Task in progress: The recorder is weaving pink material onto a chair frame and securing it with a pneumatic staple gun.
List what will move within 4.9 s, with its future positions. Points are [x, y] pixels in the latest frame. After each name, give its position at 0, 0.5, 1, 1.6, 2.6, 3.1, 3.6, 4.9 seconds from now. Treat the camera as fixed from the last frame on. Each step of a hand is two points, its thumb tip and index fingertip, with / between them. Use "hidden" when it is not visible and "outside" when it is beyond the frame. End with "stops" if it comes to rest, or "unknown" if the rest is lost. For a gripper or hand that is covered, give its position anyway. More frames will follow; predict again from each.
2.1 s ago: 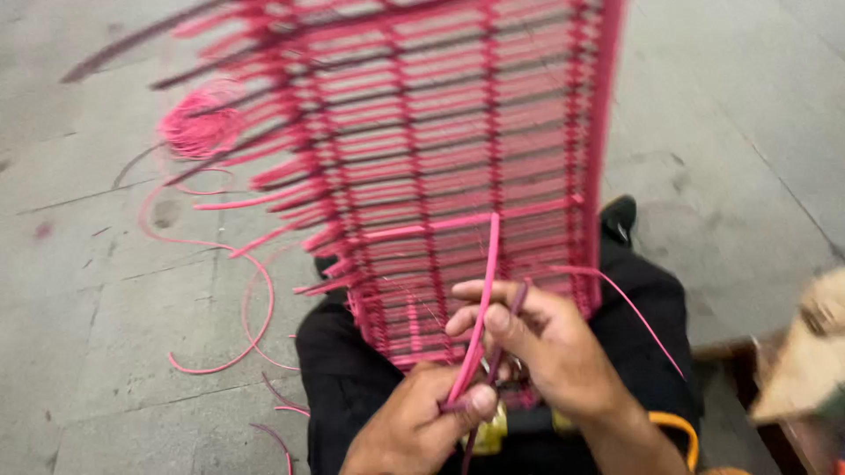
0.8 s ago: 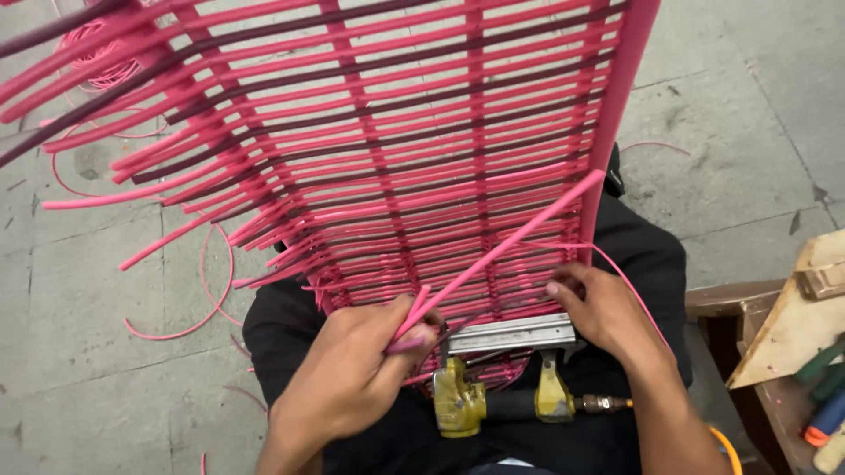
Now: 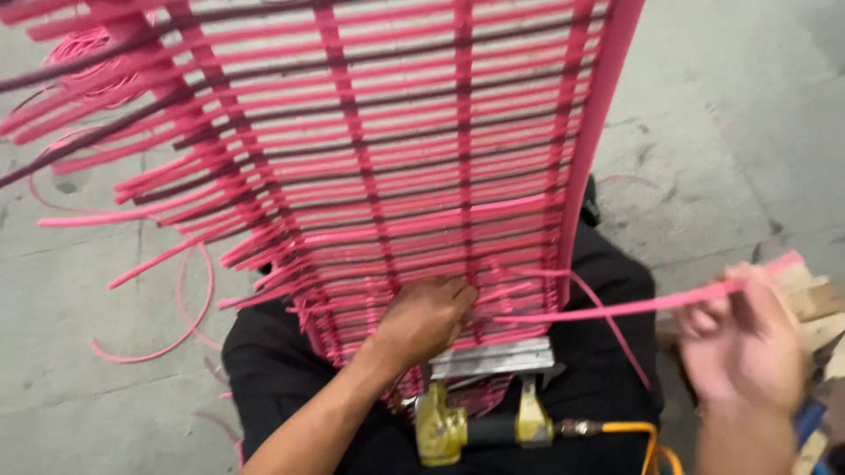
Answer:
pink weaving strand: [647, 305] [597, 282] [528, 250] [50, 236] outside outside outside outside
dark purple weaving strand: [478, 321] [383, 297] [270, 390] [482, 189] outside outside outside [506, 47]
left hand: [471, 320]/[468, 306] [372, 312]/[374, 304] [251, 404]/[256, 369] [398, 231]/[452, 159] outside outside outside outside

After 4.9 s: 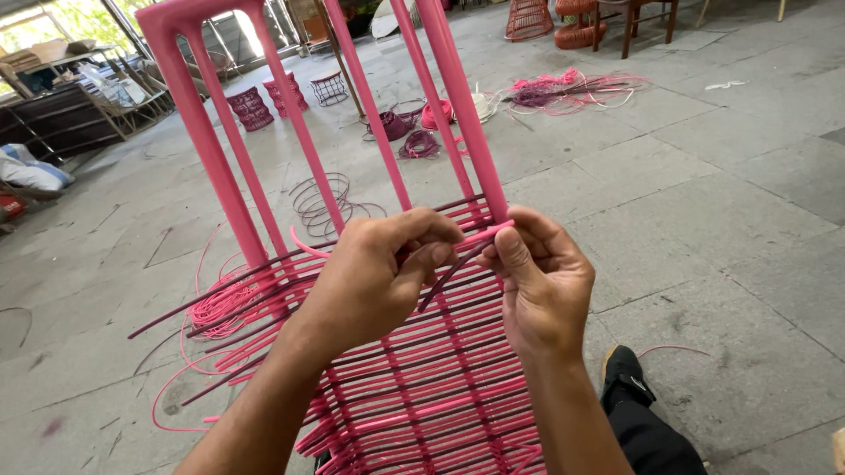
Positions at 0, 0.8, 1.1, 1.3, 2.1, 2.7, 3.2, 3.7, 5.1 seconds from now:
yellow pneumatic staple gun: hidden hidden hidden hidden hidden hidden hidden [536, 421] [511, 286]
pink weaving strand: [327, 256] [350, 268] [343, 212] [344, 219] [339, 226] [330, 229] [326, 226] [333, 228] [339, 223]
dark purple weaving strand: [449, 274] [475, 244] [469, 186] [469, 194] [471, 195] [476, 196] [471, 199] [473, 207] hidden
left hand: [447, 249]/[457, 234] [476, 247]/[477, 234] [456, 187]/[458, 182] [459, 190]/[457, 189] [450, 196]/[449, 194] [444, 197]/[448, 193] [424, 196]/[438, 187] [427, 208]/[430, 188] [428, 192]/[427, 168]
right hand: [512, 236]/[515, 215] [504, 231]/[505, 215] [519, 206]/[513, 191] [527, 209]/[521, 198] [485, 194]/[496, 176] unknown

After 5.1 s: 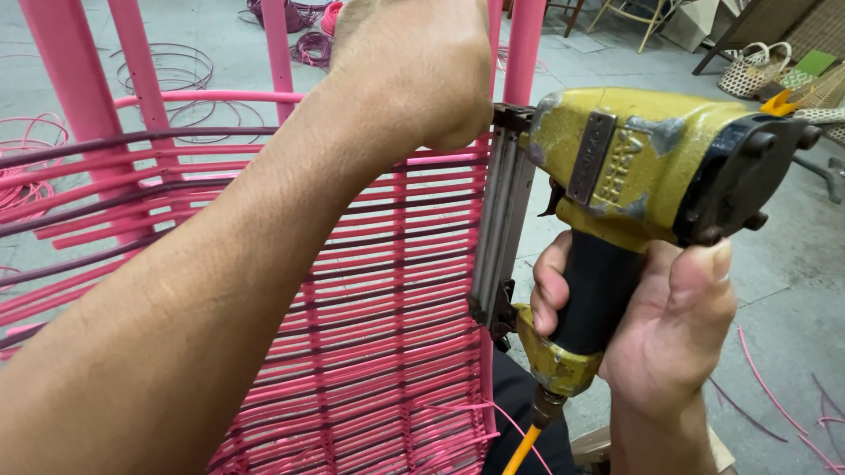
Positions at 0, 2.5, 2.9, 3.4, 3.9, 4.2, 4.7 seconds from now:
yellow pneumatic staple gun: [614, 218] outside outside outside hidden hidden hidden
pink weaving strand: [288, 98] hidden hidden hidden [318, 59] stops
pink weaving strand: hidden [515, 446] [481, 419] [465, 435] [459, 414] [538, 228] [338, 40]
dark purple weaving strand: hidden outside [437, 383] [401, 379] [383, 359] [154, 309] [612, 72]
left hand: [436, 87]/[439, 53] [522, 253]/[507, 234] [419, 385]/[426, 381] [398, 370]/[393, 381] [375, 347]/[374, 362] [151, 302]/[201, 288] [501, 162]/[501, 141]
right hand: [709, 253]/[574, 212] [549, 218]/[549, 211] [513, 405]/[521, 394] [508, 426]/[512, 407] [543, 389]/[539, 385] [727, 252]/[705, 268] [560, 137]/[580, 135]

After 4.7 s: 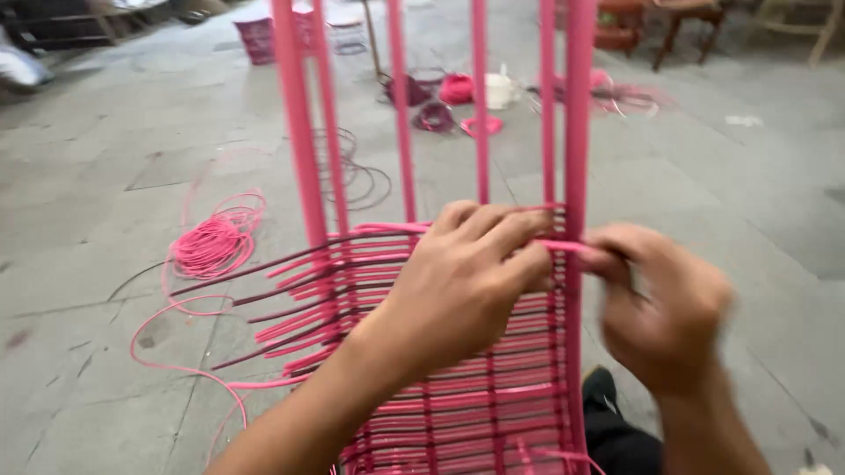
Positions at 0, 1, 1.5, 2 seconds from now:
pink weaving strand: [420, 230] [588, 183] [471, 221] [503, 184]
dark purple weaving strand: [554, 253] [593, 190] [593, 221] [632, 177]
left hand: [528, 269]/[527, 257] [557, 200]/[558, 191] [576, 233]/[574, 220] [576, 180]/[570, 180]
right hand: [592, 237]/[610, 235] [592, 209]/[583, 193] [590, 232]/[581, 220] [594, 217]/[587, 203]

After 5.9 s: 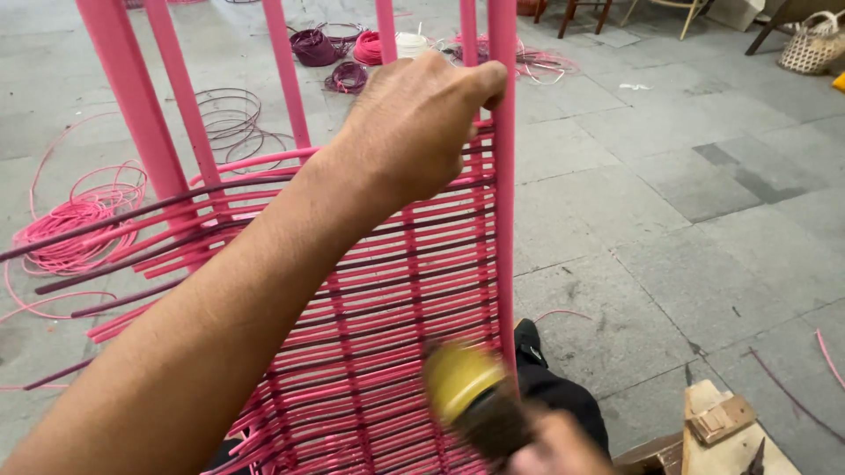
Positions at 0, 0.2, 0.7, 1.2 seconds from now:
yellow pneumatic staple gun: hidden [601, 316] [584, 221] [576, 221]
pink weaving strand: [304, 152] [298, 155] [283, 154] [287, 155]
left hand: [455, 113]/[478, 101] [445, 114]/[473, 116] stops

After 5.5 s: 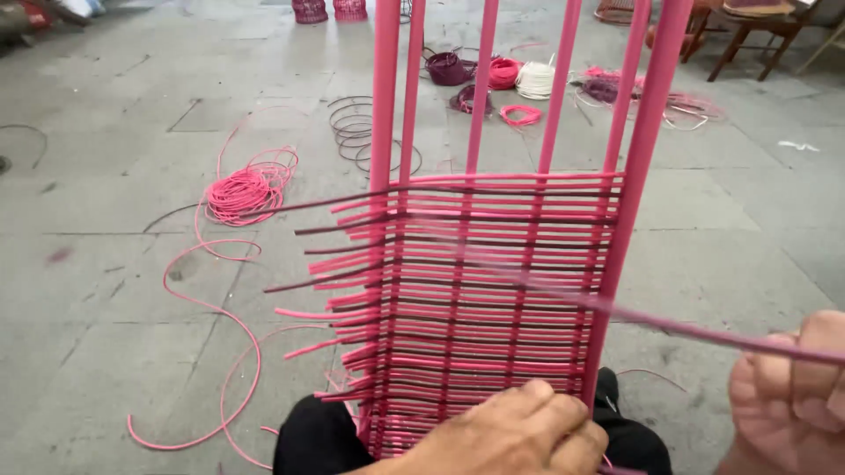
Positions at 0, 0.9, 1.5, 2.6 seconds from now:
long purple weaving strand: hidden [472, 169] [457, 177] [514, 159]
left hand: [580, 470]/[596, 444] [579, 222]/[575, 209] [590, 242]/[544, 225] [639, 156]/[636, 154]

